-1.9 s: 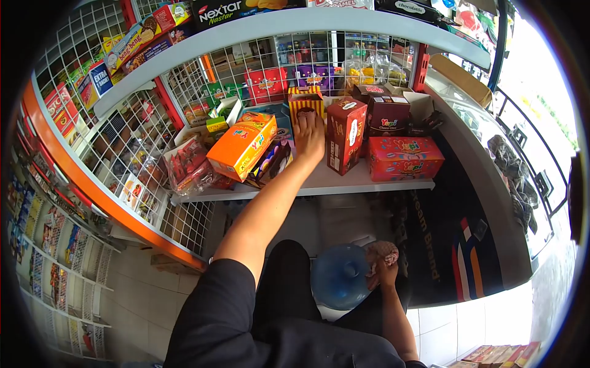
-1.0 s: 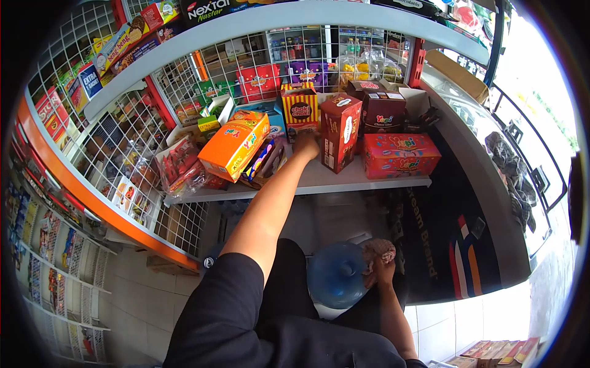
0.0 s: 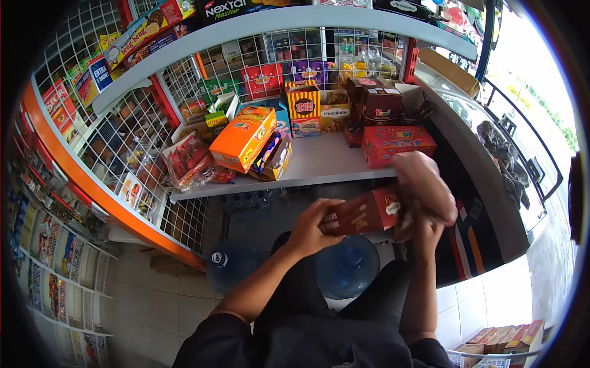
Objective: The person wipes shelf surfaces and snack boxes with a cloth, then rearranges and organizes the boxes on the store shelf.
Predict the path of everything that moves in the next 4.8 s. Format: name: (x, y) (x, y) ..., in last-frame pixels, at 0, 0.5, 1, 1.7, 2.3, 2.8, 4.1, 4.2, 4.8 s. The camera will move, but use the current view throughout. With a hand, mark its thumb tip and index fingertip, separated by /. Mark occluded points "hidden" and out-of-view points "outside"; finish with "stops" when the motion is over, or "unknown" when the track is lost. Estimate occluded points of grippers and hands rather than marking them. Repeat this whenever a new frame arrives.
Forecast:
pink checkered cloth: (424, 187) (329, 219) (282, 242) (287, 237) (282, 211) (316, 226) (320, 136) (322, 135) (308, 144)
dark red Chocolatos Rich box: (362, 213) (313, 238) (305, 225) (257, 243) (276, 256) (274, 236) (253, 247) (251, 246) (252, 251)
left hand: (344, 233)/(338, 205) (318, 250)/(314, 227) (293, 254)/(282, 237) (273, 253)/(254, 237) (224, 224)/(268, 208) (217, 224)/(239, 202) (234, 264)/(224, 243) stops
right hand: (416, 204)/(414, 195) (334, 245)/(335, 210) (291, 265)/(276, 251) (286, 243)/(279, 233) (282, 248)/(272, 217) (316, 230)/(299, 234) (313, 140)/(332, 131) (314, 142)/(333, 132) (294, 151)/(301, 144)

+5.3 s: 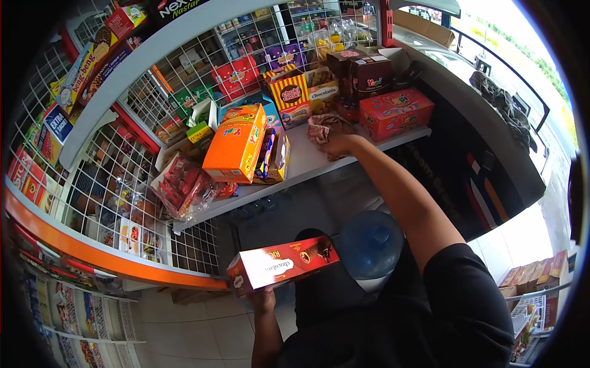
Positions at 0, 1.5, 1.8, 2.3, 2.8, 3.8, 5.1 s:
pink checkered cloth: (324, 129) (354, 206) (393, 213) (397, 206) (394, 208) (397, 207) (400, 208)
dark red Chocolatos Rich box: (284, 264) (269, 187) (296, 98) (297, 107) (292, 101) (300, 97) (298, 101)
left hand: (267, 291)/(247, 266) (252, 211)/(242, 204) (299, 93)/(280, 80) (302, 93)/(280, 82) (317, 119)/(279, 114) (334, 117)/(300, 107) (391, 131)/(373, 100)
right hand: (319, 145)/(331, 126) (357, 212)/(352, 195) (390, 206)/(392, 194) (393, 198)/(396, 190) (390, 202)/(392, 192) (393, 202)/(395, 194) (397, 200)/(397, 192)

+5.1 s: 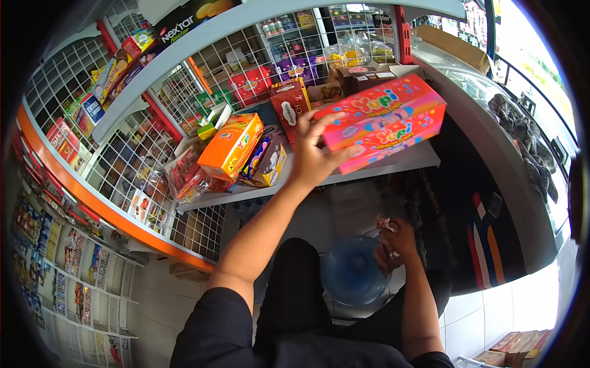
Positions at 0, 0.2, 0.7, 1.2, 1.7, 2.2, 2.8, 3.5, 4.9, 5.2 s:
pink checkered cloth: (386, 239) (385, 240) (385, 245) (386, 248) (387, 244) (381, 239) (387, 236) (393, 237) (366, 224) (372, 227)
pink Yupi candy box: (381, 122) (299, 117) (157, 148) (158, 147) (183, 141) (177, 150) stops
dark brown Yupi Choco Glee box: (372, 79) (372, 79) (372, 79) (372, 79) (372, 79) (372, 79) (382, 95) (369, 98) (306, 246) (330, 250)
left hand: (358, 153)/(340, 118) (268, 144)/(250, 116) (139, 170)/(130, 162) (158, 156)/(142, 158) (178, 144)/(160, 144) (331, 96)/(321, 66) (379, 104)/(371, 81) (349, 84)/(329, 69) (278, 228)/(276, 204) (324, 250)/(309, 215)
right hand: (384, 231)/(388, 222) (383, 231)/(388, 223) (380, 235)/(384, 229) (382, 237)/(386, 229) (382, 234)/(387, 229) (378, 230)/(383, 223) (383, 229)/(388, 221) (393, 227)/(396, 221) (381, 220)/(364, 212) (351, 241)/(359, 216)

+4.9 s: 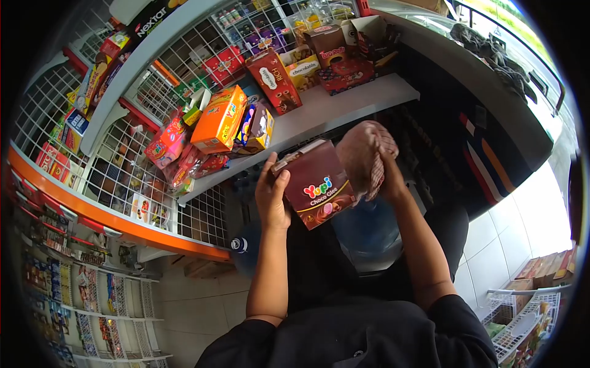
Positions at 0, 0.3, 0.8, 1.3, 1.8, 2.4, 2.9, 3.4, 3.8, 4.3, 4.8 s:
pink checkered cloth: (366, 156) (372, 153) (382, 144) (378, 175) (368, 163) (370, 175) (356, 187) (379, 164) (403, 154) (422, 147) (420, 147)
dark brown Yupi Choco Glee box: (315, 184) (338, 183) (329, 175) (331, 178) (320, 168) (319, 168) (299, 177) (276, 111) (284, 105) (280, 106) (280, 106)
left hand: (284, 172)/(276, 155) (334, 182)/(310, 157) (337, 188)/(315, 171) (337, 185)/(313, 169) (286, 163)/(297, 155) (293, 167)/(324, 156) (269, 174)/(297, 157) (278, 109)/(233, 105) (306, 99)/(264, 93) (356, 92)/(334, 67) (319, 76)/(314, 74)
right hand: (379, 148)/(361, 147) (357, 170)/(358, 147) (386, 159)/(377, 153) (380, 150)/(375, 143) (353, 176)/(349, 171) (341, 191)/(347, 162) (329, 206)/(325, 179) (380, 164)/(381, 151) (408, 144)/(409, 135) (425, 136)/(420, 133) (426, 135)/(421, 131)

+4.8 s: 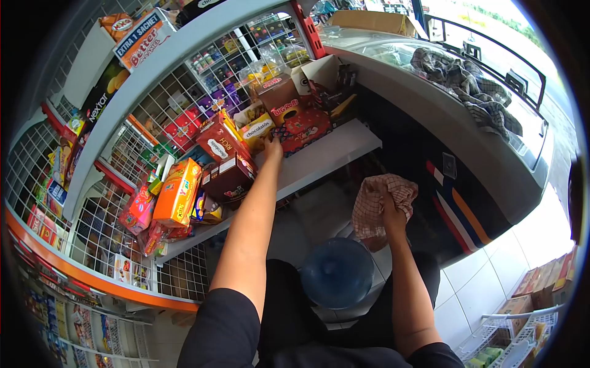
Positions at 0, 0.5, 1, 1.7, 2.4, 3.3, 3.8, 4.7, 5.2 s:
pink checkered cloth: (381, 206) (382, 209) (387, 211) (387, 215) (382, 209) (386, 206) (390, 210) (292, 118) (298, 124)
red and blue patterned Yupi box: (304, 131) (304, 136) (291, 165) (157, 180) stops
brown Big Rolls wafer box: (281, 100) (281, 100) (281, 100) (281, 100) (281, 100) (293, 108) (262, 200) (230, 285) (228, 283)
left hand: (275, 134)/(271, 131) (305, 154)/(276, 136) (274, 196)/(254, 169) (161, 186)/(132, 202) (288, 123)/(263, 99) (289, 122)/(276, 92) (242, 203)/(229, 171) (221, 297)/(207, 279) (221, 296)/(207, 278)
right hand: (386, 192)/(382, 187) (384, 195)/(383, 192) (392, 192)/(390, 189) (391, 196)/(391, 194) (385, 195)/(386, 190) (389, 192)/(387, 189) (400, 193)/(395, 192) (283, 123)/(285, 121) (284, 127)/(293, 119)

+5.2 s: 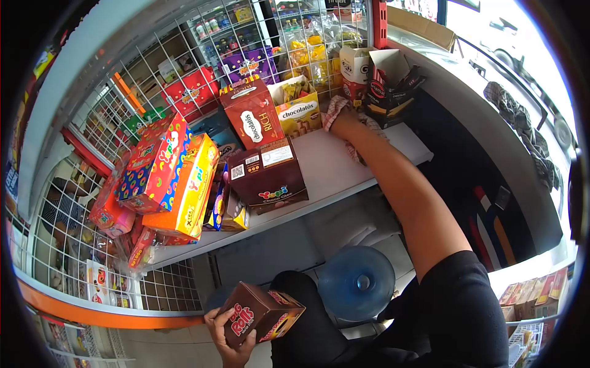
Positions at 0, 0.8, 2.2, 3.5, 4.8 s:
pink checkered cloth: (337, 114) (351, 124) (356, 123) (423, 155) (419, 142)
right hand: (321, 114)/(331, 107) (341, 131)/(343, 130) (344, 131)/(339, 122) (415, 135)/(417, 141) (410, 142)/(408, 139)

